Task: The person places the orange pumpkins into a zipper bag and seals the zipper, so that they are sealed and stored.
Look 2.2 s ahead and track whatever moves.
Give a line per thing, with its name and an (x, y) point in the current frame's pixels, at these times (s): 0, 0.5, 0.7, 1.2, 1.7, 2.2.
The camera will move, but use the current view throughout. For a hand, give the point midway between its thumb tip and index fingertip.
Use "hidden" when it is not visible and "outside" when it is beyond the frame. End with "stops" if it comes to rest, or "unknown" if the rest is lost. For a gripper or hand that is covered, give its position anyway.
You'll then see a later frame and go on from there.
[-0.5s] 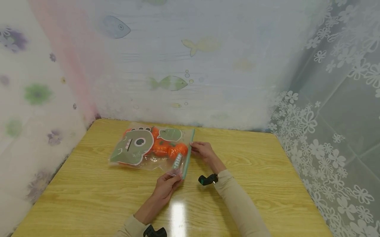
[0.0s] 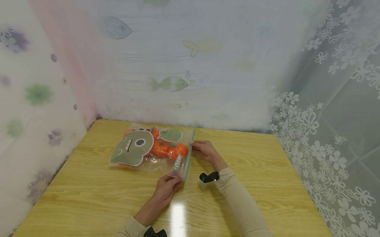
right hand: (189, 143) (189, 141) (189, 142) (189, 143) (189, 137) (191, 134)

